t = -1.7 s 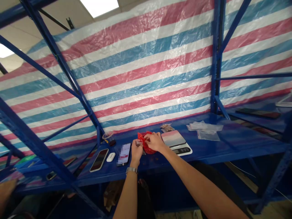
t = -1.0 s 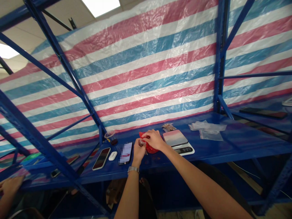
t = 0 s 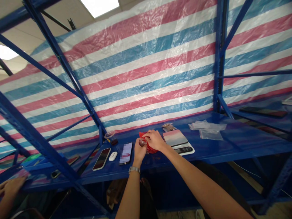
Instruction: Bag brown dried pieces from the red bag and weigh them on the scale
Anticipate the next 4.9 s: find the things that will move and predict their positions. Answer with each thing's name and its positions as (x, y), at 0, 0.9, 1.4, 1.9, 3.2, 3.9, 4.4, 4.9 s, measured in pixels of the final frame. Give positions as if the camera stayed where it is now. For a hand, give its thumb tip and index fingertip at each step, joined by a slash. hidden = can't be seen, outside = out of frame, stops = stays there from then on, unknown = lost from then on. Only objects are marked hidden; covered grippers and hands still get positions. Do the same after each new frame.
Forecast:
clear zip bag of brown pieces: (142, 142) (151, 137) (174, 136) (174, 137) (143, 139) (144, 146) (141, 144) (142, 143)
small clear scoop cup: (145, 138) (149, 140) (152, 141) (152, 141) hidden (154, 143) (152, 143) (150, 139)
left hand: (146, 143)/(144, 139) (153, 138)/(147, 130) (150, 139)/(147, 133) (149, 140)/(150, 138) (147, 140)/(140, 132) (151, 146)/(144, 145) (150, 145)/(149, 141) (147, 143)/(146, 142)
right hand: (146, 137)/(143, 138) (156, 129)/(152, 131) (177, 125)/(173, 125) (180, 126)/(175, 126) (141, 136)/(140, 137) (156, 144)/(152, 144) (155, 146)/(150, 145) (152, 140)/(147, 138)

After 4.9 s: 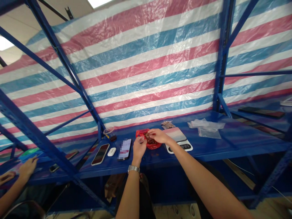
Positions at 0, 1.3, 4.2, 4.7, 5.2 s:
left hand: (145, 140)/(145, 139) (146, 145)/(145, 143) (146, 138)/(143, 137) (146, 137)/(143, 136) (145, 134)/(143, 131)
right hand: (151, 137)/(146, 135) (155, 139)/(151, 139) (155, 123)/(152, 123) (157, 123)/(153, 123) (152, 129)/(149, 129)

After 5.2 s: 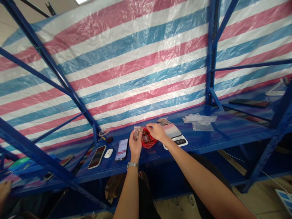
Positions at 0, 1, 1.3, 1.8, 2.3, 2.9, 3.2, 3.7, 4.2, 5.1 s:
clear zip bag of brown pieces: (137, 133) (146, 129) (164, 128) (166, 130) (166, 130) (166, 130) (166, 130) (165, 130) (153, 129) (146, 135)
left hand: (141, 132)/(139, 130) (149, 133)/(139, 126) (143, 132)/(139, 128) (142, 132)/(142, 130) (141, 132)/(142, 131) (141, 132)/(143, 131) (142, 131)/(144, 131) (143, 131)/(145, 131) (147, 132)/(147, 131) (146, 130)/(149, 134)
right hand: (148, 127)/(145, 127) (150, 122)/(147, 125) (165, 120)/(164, 124) (174, 119)/(172, 122) (176, 119)/(175, 121) (173, 121)/(172, 122) (171, 121)/(172, 121) (169, 124)/(170, 120) (152, 124)/(152, 120) (144, 131)/(141, 132)

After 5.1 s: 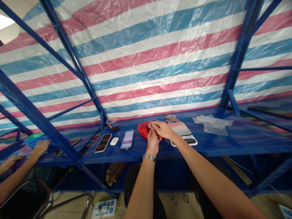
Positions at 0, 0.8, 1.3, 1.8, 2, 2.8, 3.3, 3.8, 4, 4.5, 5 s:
clear zip bag of brown pieces: (154, 129) (155, 128) (155, 128) (156, 125) (157, 125) (179, 129) (179, 129) (179, 129) (179, 128) (166, 123) (164, 126)
left hand: (155, 124)/(158, 128) (158, 126)/(160, 128) (158, 128)/(160, 128) (155, 125)/(150, 121) (156, 125)/(153, 121) (158, 124)/(159, 125) (158, 124)/(160, 125) (155, 125)/(156, 127) (155, 125)/(156, 127) (162, 124)/(162, 125) (159, 123)/(161, 124)
right hand: (153, 125)/(149, 125) (154, 121)/(151, 123) (154, 121)/(151, 123) (158, 120)/(156, 121) (159, 122)/(157, 122) (189, 119)/(187, 121) (186, 119)/(183, 121) (183, 118)/(180, 119) (181, 119)/(180, 119) (168, 118)/(167, 114) (165, 120)/(164, 122)

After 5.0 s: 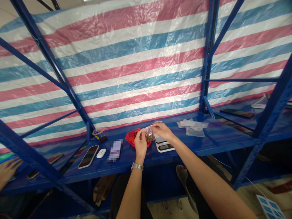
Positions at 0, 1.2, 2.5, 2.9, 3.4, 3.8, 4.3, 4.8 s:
clear zip bag of brown pieces: (149, 134) (146, 136) (157, 124) stops
clear zip bag: (195, 132) (195, 132) hidden (177, 130) (144, 148) (130, 145) (121, 147) (129, 145)
left hand: (144, 131)/(147, 132) (142, 131)/(143, 131) (126, 136)/(128, 137) (137, 135)/(137, 135) (147, 140)/(146, 135) (135, 141)/(134, 136) (126, 145)/(123, 140) (134, 146)/(132, 140)
right hand: (150, 127)/(149, 129) (143, 130)/(142, 131) unknown

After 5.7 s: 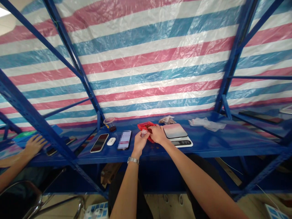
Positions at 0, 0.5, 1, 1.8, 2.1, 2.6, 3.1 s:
left hand: (150, 133)/(148, 132) (144, 133)/(143, 132) (144, 131)/(143, 131) (146, 131)/(142, 127) (147, 132)/(146, 126) (148, 133)/(147, 127) (150, 133)/(147, 128)
right hand: (149, 132)/(148, 130) (153, 126)/(149, 123) (153, 129)/(144, 126) (149, 129)/(145, 121) (153, 131)/(145, 124) (155, 132)/(145, 126) (152, 131)/(142, 126)

